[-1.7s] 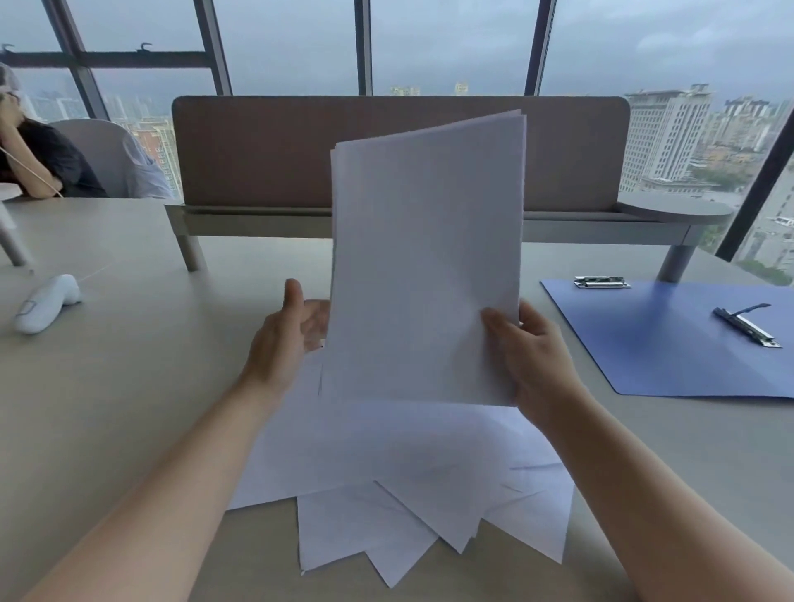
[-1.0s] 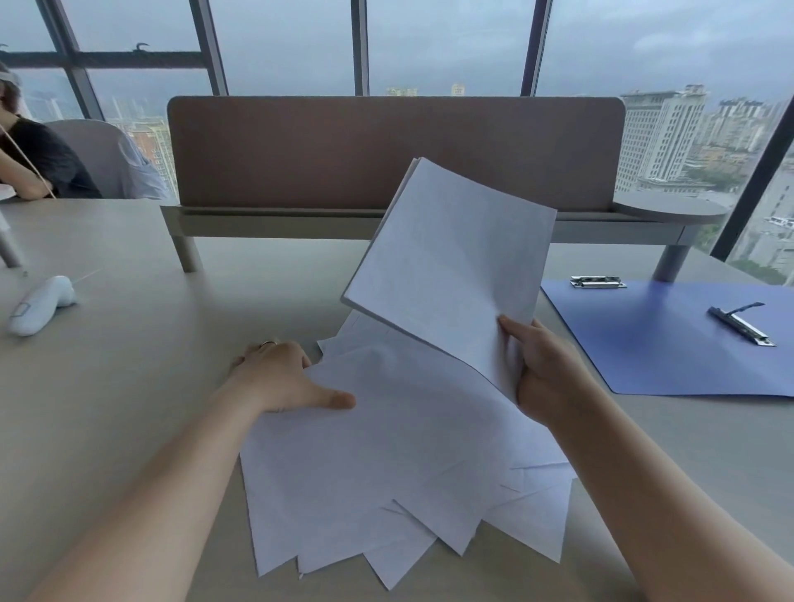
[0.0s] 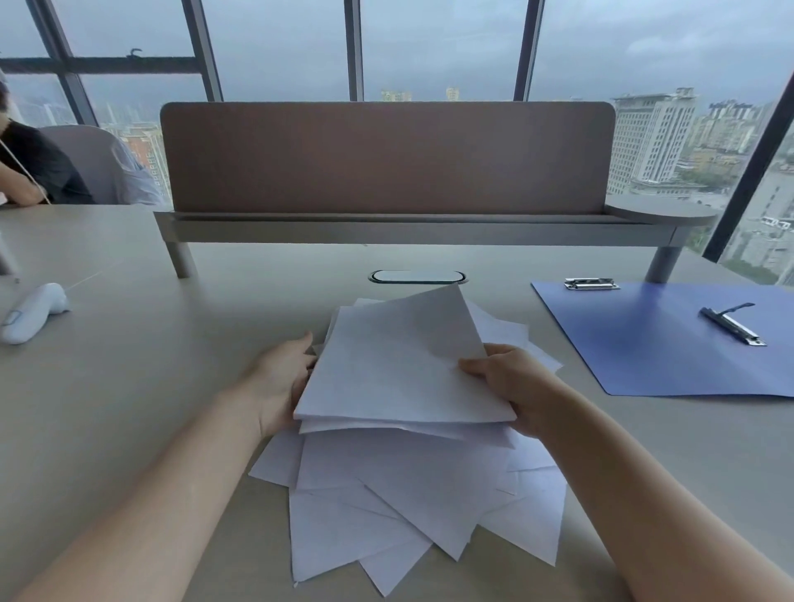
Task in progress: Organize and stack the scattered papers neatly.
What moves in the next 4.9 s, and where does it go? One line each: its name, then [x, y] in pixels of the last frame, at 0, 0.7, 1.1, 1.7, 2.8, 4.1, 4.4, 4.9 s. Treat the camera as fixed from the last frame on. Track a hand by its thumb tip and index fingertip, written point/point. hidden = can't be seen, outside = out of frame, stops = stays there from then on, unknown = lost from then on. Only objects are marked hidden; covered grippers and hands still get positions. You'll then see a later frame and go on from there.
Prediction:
stack of white papers: [399, 362] [389, 339] [383, 326] [411, 389] [336, 309] [358, 310] [365, 310] [331, 274]
white paper sheet: [428, 478] [428, 478] [409, 453] [436, 513] [400, 423] hidden hidden hidden
white paper sheet: hidden hidden hidden hidden hidden [430, 428] [430, 428] [417, 392]
right hand: [463, 370]/[452, 363] [423, 402]/[462, 350] [417, 440]/[450, 354] [455, 407]/[454, 386] [467, 366]/[494, 332] [458, 356]/[443, 335] [449, 353]/[427, 331] [426, 400]/[476, 349]

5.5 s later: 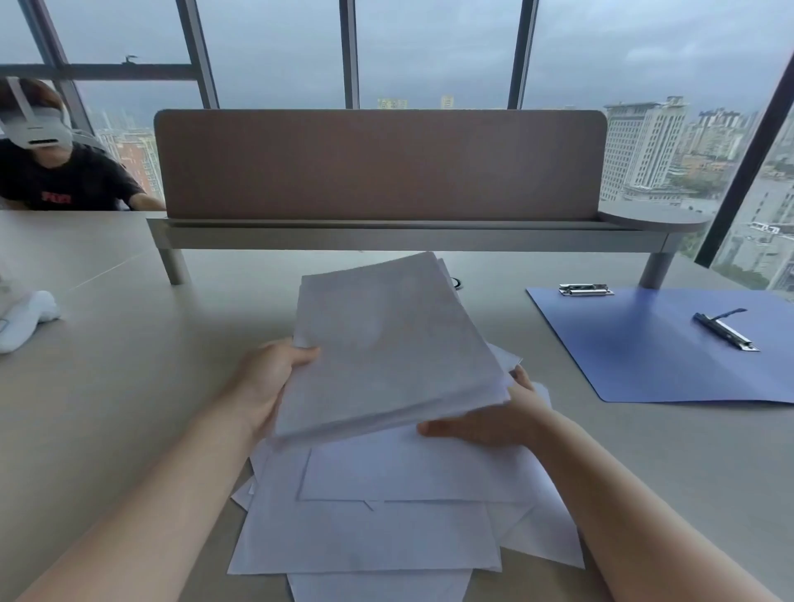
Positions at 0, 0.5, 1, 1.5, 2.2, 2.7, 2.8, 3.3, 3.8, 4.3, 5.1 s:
stack of white papers: [382, 348] [400, 400] [401, 400] [374, 382] [372, 378] [377, 354] [380, 360] [399, 344] [377, 232] [393, 278] [293, 299]
white paper sheet: [409, 462] [423, 460] [436, 459] [450, 458] [434, 478] [383, 443] [381, 456] hidden hidden hidden hidden
white paper sheet: hidden hidden hidden hidden hidden hidden hidden hidden [396, 462] [396, 462] [395, 406]
left hand: [321, 358]/[334, 357] [344, 362]/[331, 373] [359, 363]/[348, 375] [325, 365]/[322, 373] [314, 366]/[315, 370] [315, 370]/[321, 383] [318, 368]/[327, 373] [331, 342]/[342, 332] [301, 283]/[267, 233] [349, 324]/[357, 320] [293, 343]/[302, 346]
right hand: [428, 426]/[447, 359] [451, 400]/[451, 352] [454, 398]/[449, 355] [454, 360]/[473, 334] [478, 335]/[485, 351] [463, 370]/[453, 368] [453, 392]/[444, 390] [464, 336]/[454, 325] [454, 307]/[440, 308] [448, 342]/[439, 333] [414, 409]/[480, 340]

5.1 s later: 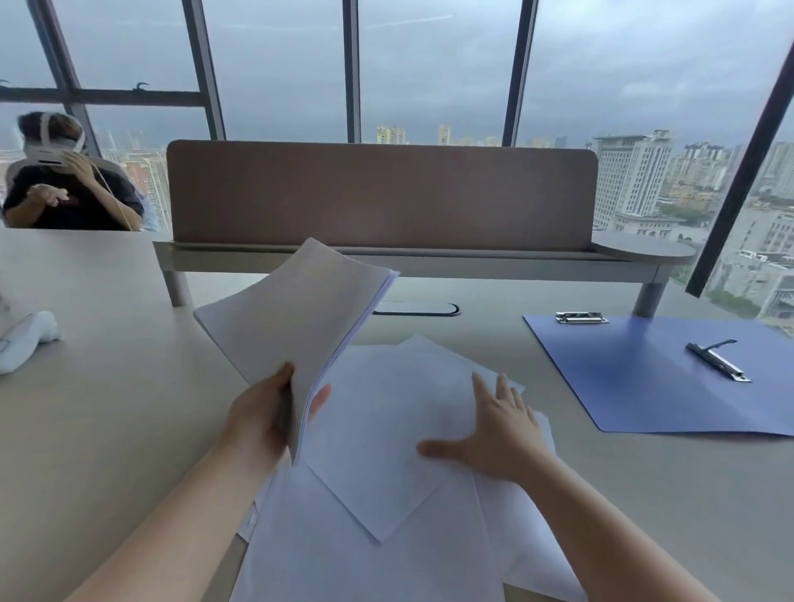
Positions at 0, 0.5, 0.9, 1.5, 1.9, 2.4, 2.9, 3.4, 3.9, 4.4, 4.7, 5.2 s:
stack of white papers: [298, 325] [315, 334] [342, 342] [385, 389] [352, 351] [362, 366] [398, 377] [395, 370] [283, 324] [295, 313] [302, 317] [307, 317]
white paper sheet: [397, 434] [399, 420] [442, 413] hidden hidden hidden hidden hidden hidden hidden hidden hidden
white paper sheet: [372, 559] [372, 559] [372, 559] [372, 559] [372, 559] [381, 520] hidden hidden hidden hidden hidden hidden
white paper sheet: hidden hidden outside outside outside outside outside outside [377, 536] [391, 499] [388, 500] [404, 507]
white paper sheet: hidden hidden hidden hidden hidden hidden hidden hidden [364, 381] [412, 368] [425, 372] [425, 372]
left hand: [296, 369]/[305, 372] [309, 365]/[320, 368] [306, 354]/[313, 353] [333, 375]/[337, 339] [309, 380]/[320, 387] [306, 361]/[319, 353] [336, 361]/[349, 359] [342, 369]/[367, 373] [272, 375]/[296, 346] [285, 358]/[292, 352] [289, 354]/[296, 355] [286, 352]/[299, 362]
right hand: [415, 437]/[479, 367] [471, 371]/[481, 372] [465, 386]/[458, 375] [463, 373]/[442, 375] [497, 353]/[476, 370] [448, 429]/[440, 426] [478, 357]/[458, 346] [451, 382]/[440, 362] [415, 513]/[408, 417] [411, 453]/[449, 409] [410, 466]/[434, 399] [434, 464]/[487, 430]

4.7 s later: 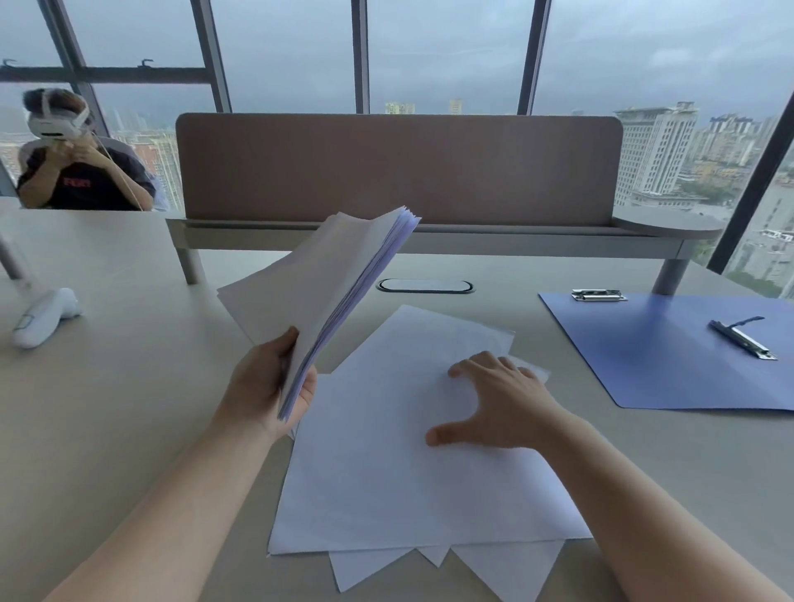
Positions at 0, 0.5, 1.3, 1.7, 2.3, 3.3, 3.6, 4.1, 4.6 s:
stack of white papers: [316, 292] [321, 292] [383, 327] [381, 338] [345, 304] [397, 356] [403, 367] [347, 320] [358, 319]
white paper sheet: [409, 465] [426, 472] hidden hidden hidden hidden hidden hidden hidden
white paper sheet: [434, 341] [434, 341] [434, 341] [434, 341] [402, 424] [443, 470] hidden hidden hidden
white paper sheet: hidden hidden [411, 546] [411, 546] [411, 546] [411, 546] [411, 546] [411, 546] [399, 482]
white paper sheet: hidden hidden hidden hidden [566, 548] [566, 548] [566, 548] [566, 548] [546, 489]
left hand: [304, 328]/[311, 330] [301, 326]/[314, 336] [338, 331]/[350, 326] [332, 347]/[329, 321] [330, 342]/[325, 334] [334, 338]/[343, 335] [341, 340]/[349, 327] [299, 328]/[307, 341] [304, 332]/[326, 346]
right hand: [425, 438]/[448, 374] [449, 437]/[502, 404] [476, 350]/[455, 336] [476, 338]/[451, 336] [449, 471]/[435, 383] [476, 375]/[463, 362] [475, 373]/[449, 349] [453, 407]/[525, 411] [436, 470]/[440, 367]

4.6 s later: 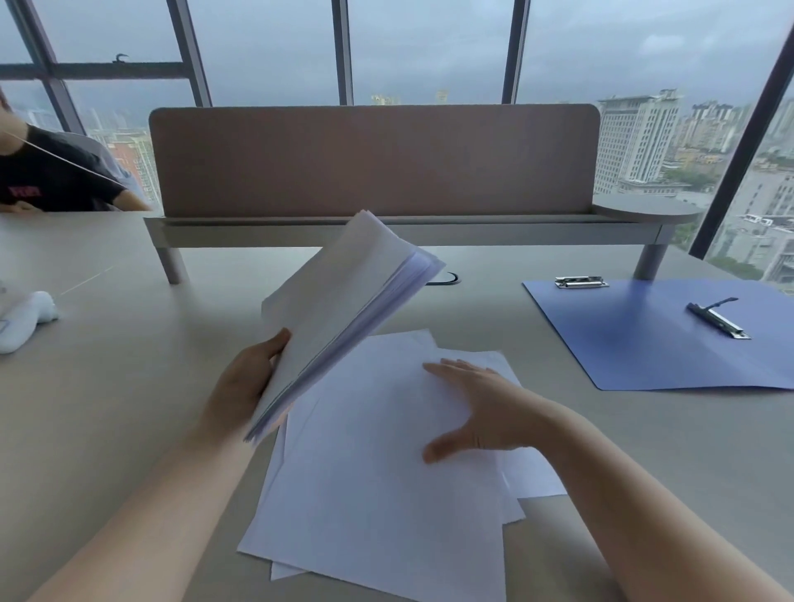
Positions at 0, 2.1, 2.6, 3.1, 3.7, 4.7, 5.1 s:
stack of white papers: [341, 313] hidden [400, 381] [407, 425] [387, 433] [361, 337] [375, 369]
white paper sheet: [385, 472] [395, 474] [398, 523] [401, 577] [437, 560] [380, 459] [491, 405]
right hand: [421, 458]/[425, 357] [413, 446]/[459, 351] unknown

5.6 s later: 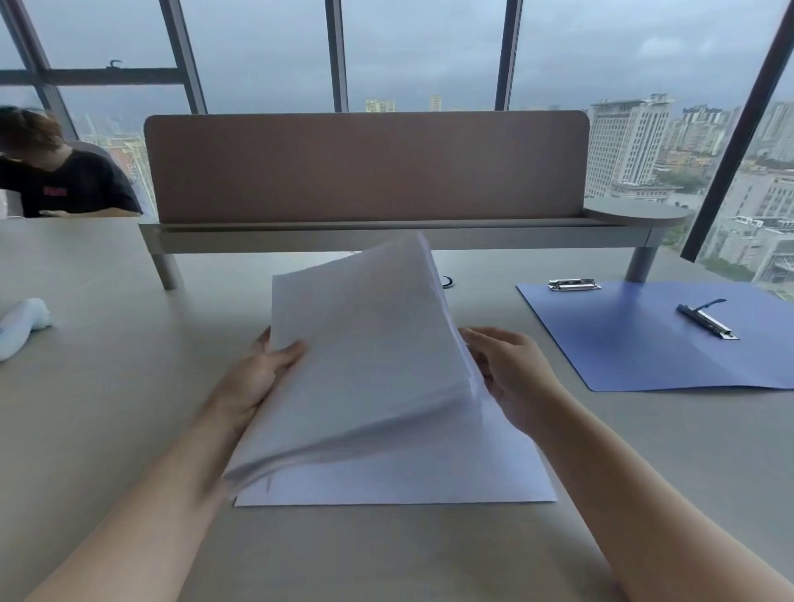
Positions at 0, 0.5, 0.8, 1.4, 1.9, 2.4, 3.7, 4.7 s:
stack of white papers: [362, 360] [332, 319] [364, 351] [372, 388] [391, 410] [392, 360] [399, 299] [393, 294]
white paper sheet: [422, 472] [400, 447] [434, 478] [437, 336] hidden hidden hidden hidden
left hand: [318, 344]/[313, 327] [298, 340]/[308, 362] [308, 345]/[317, 341] [317, 360]/[318, 352] [340, 378]/[342, 354] [329, 343]/[322, 344] [346, 259]/[352, 256] [336, 347]/[339, 339]
right hand: [461, 339]/[451, 340] [433, 423]/[464, 360] [467, 414]/[499, 400] [469, 404]/[441, 410] [452, 351]/[443, 388] [455, 360]/[438, 336] [467, 246]/[451, 250] [436, 343]/[433, 340]

